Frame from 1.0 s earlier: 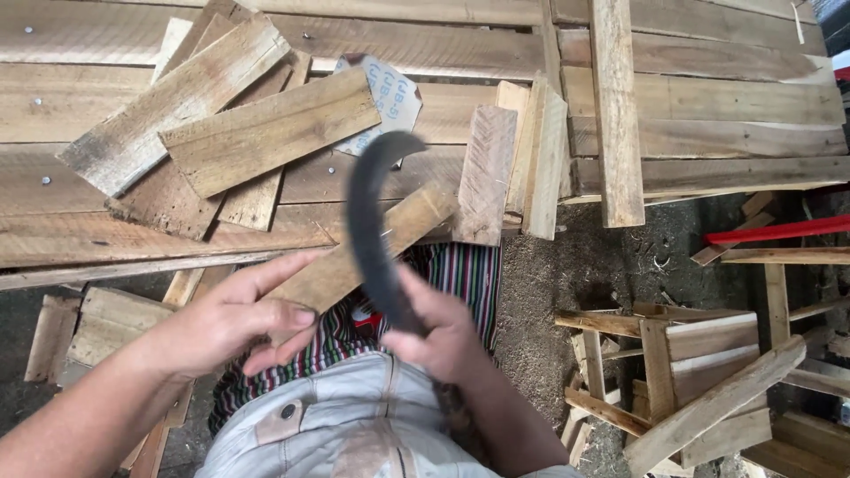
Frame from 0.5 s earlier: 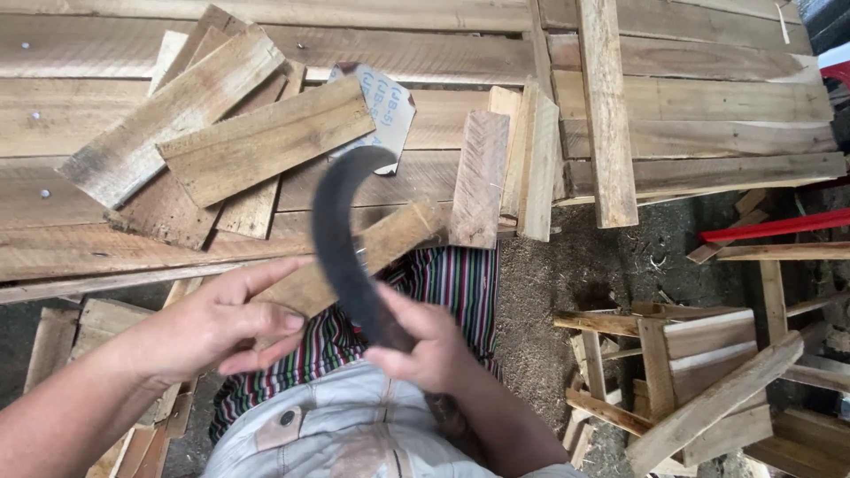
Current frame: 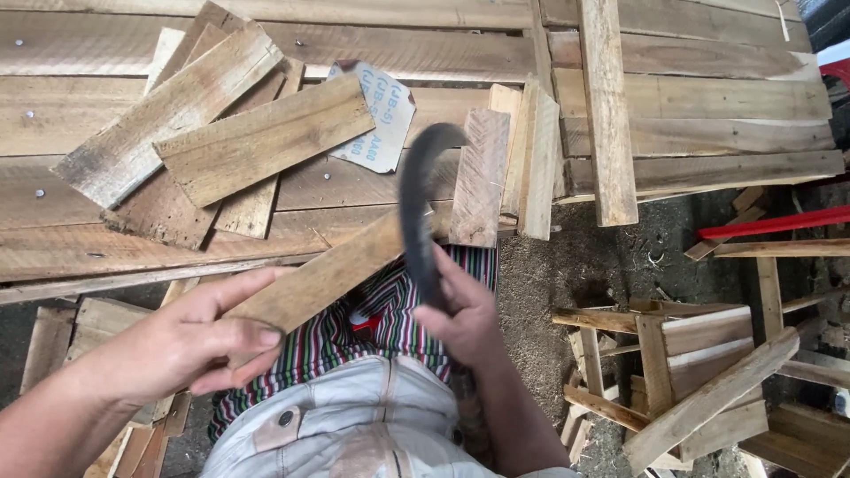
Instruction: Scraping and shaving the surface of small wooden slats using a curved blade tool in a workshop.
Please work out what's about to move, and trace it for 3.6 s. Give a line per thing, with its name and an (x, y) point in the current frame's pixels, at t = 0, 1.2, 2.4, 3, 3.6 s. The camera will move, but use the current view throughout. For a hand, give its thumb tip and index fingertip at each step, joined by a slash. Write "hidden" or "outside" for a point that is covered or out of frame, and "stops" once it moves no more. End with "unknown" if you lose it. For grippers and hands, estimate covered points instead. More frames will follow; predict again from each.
curved billhook blade: (421, 266) (388, 283) (473, 269) (477, 267) (491, 272)
narrow brown wooden slat: (335, 275) (339, 276) (315, 124) (305, 131) (305, 131)
left hand: (274, 339)/(328, 275) (266, 333)/(312, 288) (259, 201)/(257, 164) (373, 305)/(380, 237) (395, 284)/(397, 226)
right hand: (413, 315)/(421, 249) (392, 333)/(461, 234) (464, 310)/(479, 249) (472, 311)/(473, 246) (482, 316)/(486, 252)

